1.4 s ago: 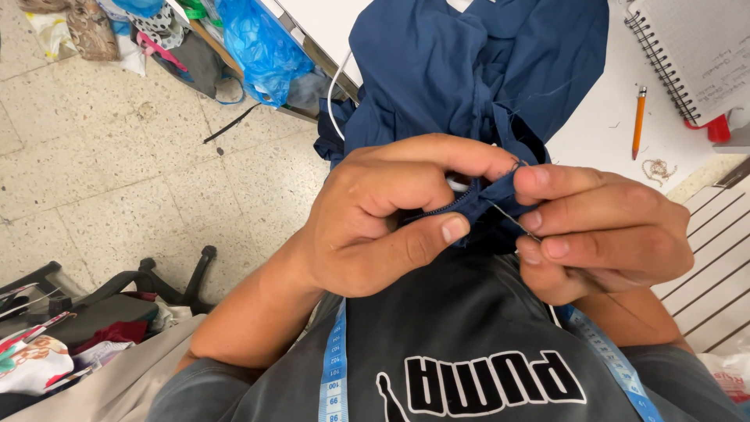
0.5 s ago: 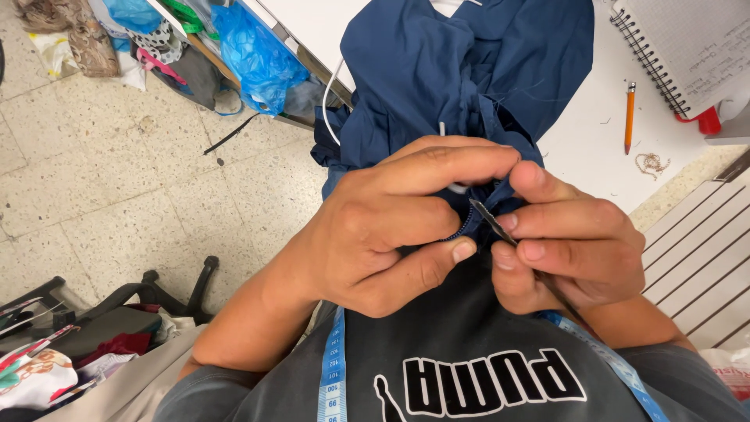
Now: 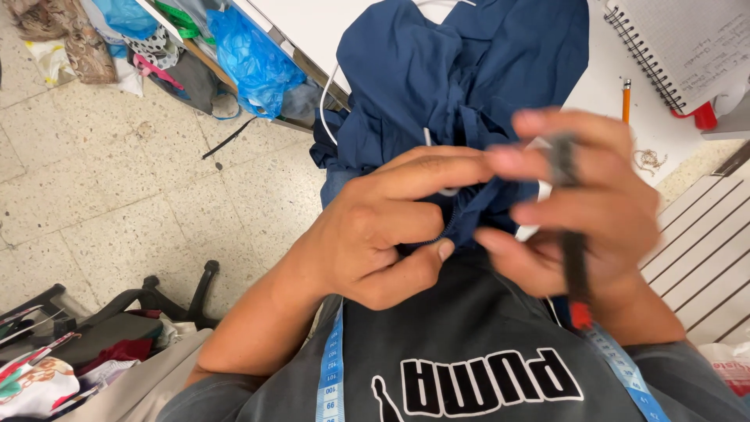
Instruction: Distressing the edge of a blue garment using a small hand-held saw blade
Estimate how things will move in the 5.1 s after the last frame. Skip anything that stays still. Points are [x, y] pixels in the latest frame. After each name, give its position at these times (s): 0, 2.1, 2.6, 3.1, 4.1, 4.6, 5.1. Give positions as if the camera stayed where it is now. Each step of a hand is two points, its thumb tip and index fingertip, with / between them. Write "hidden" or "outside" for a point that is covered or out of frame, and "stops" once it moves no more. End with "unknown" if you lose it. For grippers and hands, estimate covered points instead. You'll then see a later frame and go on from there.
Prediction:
blue garment: [455, 96] hidden hidden [475, 89] [513, 57] [492, 58] [485, 66]
small saw blade with red end: [571, 232] outside outside [515, 189] [587, 162] [642, 295] [599, 299]
right hand: [493, 230]/[514, 219] outside outside [472, 190]/[487, 189] [516, 131]/[543, 123] [601, 260]/[558, 231] [559, 256]/[525, 232]

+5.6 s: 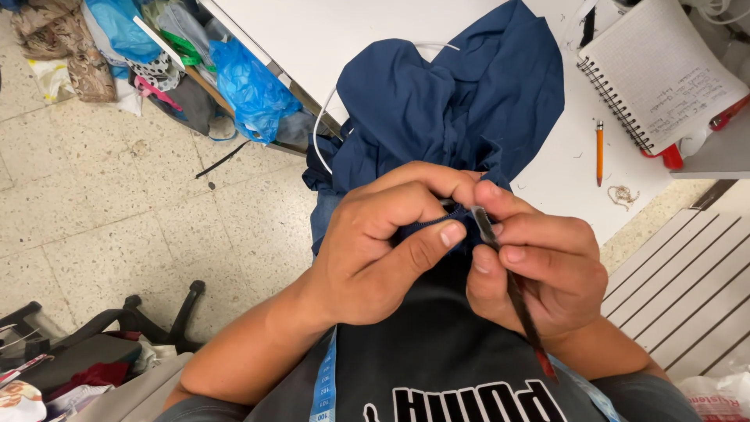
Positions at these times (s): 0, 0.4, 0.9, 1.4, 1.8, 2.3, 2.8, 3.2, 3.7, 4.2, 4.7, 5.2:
small saw blade with red end: [513, 291] [495, 284] [537, 300] [522, 309] [555, 281] [506, 260] [530, 256] [522, 257] [478, 273] [513, 200] [497, 217] [503, 237]
left hand: [454, 227]/[446, 243] [449, 230]/[450, 246] [442, 261]/[429, 279] [448, 282]/[421, 301] [437, 264]/[431, 280] [405, 241]/[408, 207] [413, 184]/[422, 191] [440, 225]/[430, 196] [418, 212]/[416, 191] [408, 212]/[415, 210] [394, 212]/[393, 208] [390, 205]/[389, 204]
right hand: [482, 256]/[509, 254] [469, 252]/[487, 253] [508, 278]/[527, 269] [496, 286]/[509, 282] [561, 276]/[537, 248] [433, 220]/[461, 222] [450, 214]/[475, 218] [454, 213]/[481, 215] [420, 229]/[452, 234] [434, 206]/[449, 186] [413, 181]/[450, 183] [420, 190]/[450, 197]

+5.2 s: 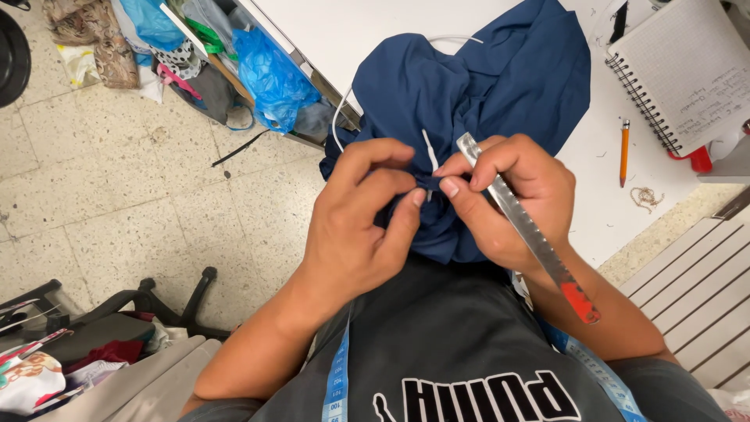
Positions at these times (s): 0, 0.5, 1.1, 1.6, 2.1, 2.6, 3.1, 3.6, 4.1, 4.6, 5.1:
blue garment: [463, 111] [458, 110] [449, 108] [448, 111] [447, 111] [439, 113] [489, 113] [474, 121] [538, 33] [428, 80] [437, 66]
small saw blade with red end: [529, 229] [509, 277] [483, 254] [480, 251] [491, 262] [506, 256] [560, 201] [535, 193] outside [545, 192] [532, 184]
left hand: [415, 190]/[414, 190] [408, 187]/[404, 197] [411, 202]/[411, 205] [419, 206]/[416, 209] [416, 218]/[416, 225] [412, 237]/[403, 243] [419, 179]/[413, 185] [414, 173]/[412, 97] outside outside outside
right hand: [445, 179]/[475, 186] [456, 234]/[433, 217] [445, 218]/[470, 218] [445, 217]/[465, 220] [460, 232]/[482, 232] [481, 224]/[502, 226] [481, 161]/[503, 145] [501, 169]/[511, 151] outside [526, 142]/[536, 150] [518, 145]/[526, 142]

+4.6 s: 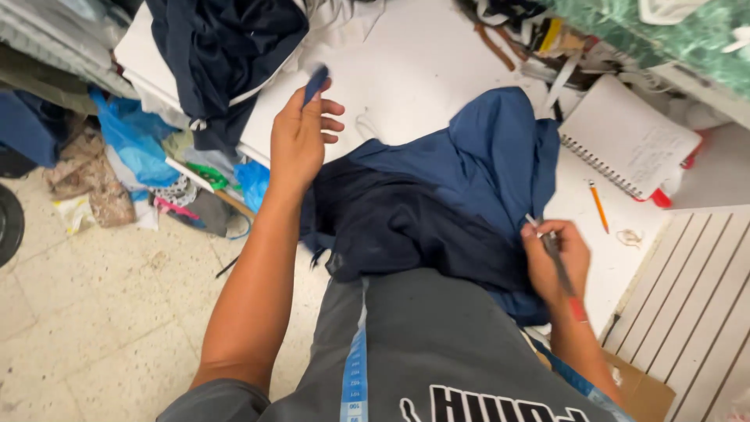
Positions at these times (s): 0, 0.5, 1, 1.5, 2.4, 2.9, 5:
blue garment: [439, 205] [441, 190] [448, 192] [444, 190] [437, 194] [438, 192] [442, 190]
small saw blade with red end: [558, 267] [542, 258] [535, 262] stops
left hand: [314, 95]/[331, 85] [294, 133]/[321, 132] [298, 143]/[323, 145] [287, 138]/[316, 141] [252, 115]/[289, 143] [276, 110]/[316, 127] [293, 96]/[324, 125]
right hand: [527, 228]/[538, 233] [519, 227]/[525, 224] stops

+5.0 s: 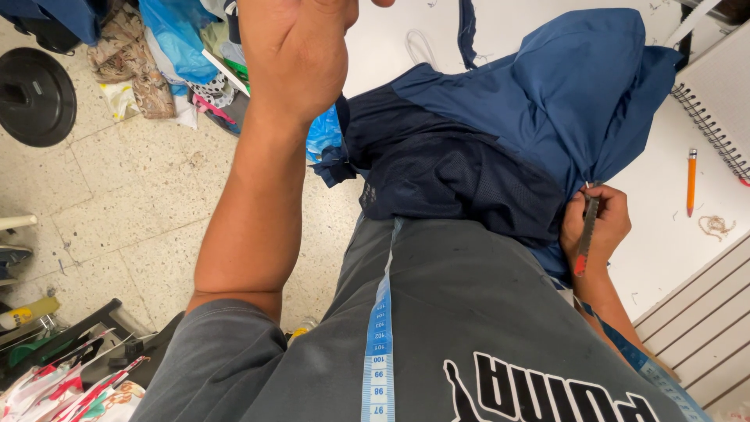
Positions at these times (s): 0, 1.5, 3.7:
blue garment: [504, 131] [489, 115] hidden
small saw blade with red end: [587, 230] [430, 149] outside
left hand: outside/[375, 14] [686, 283]/[717, 239] unknown
right hand: [581, 198]/[588, 192] [390, 145]/[392, 145] outside

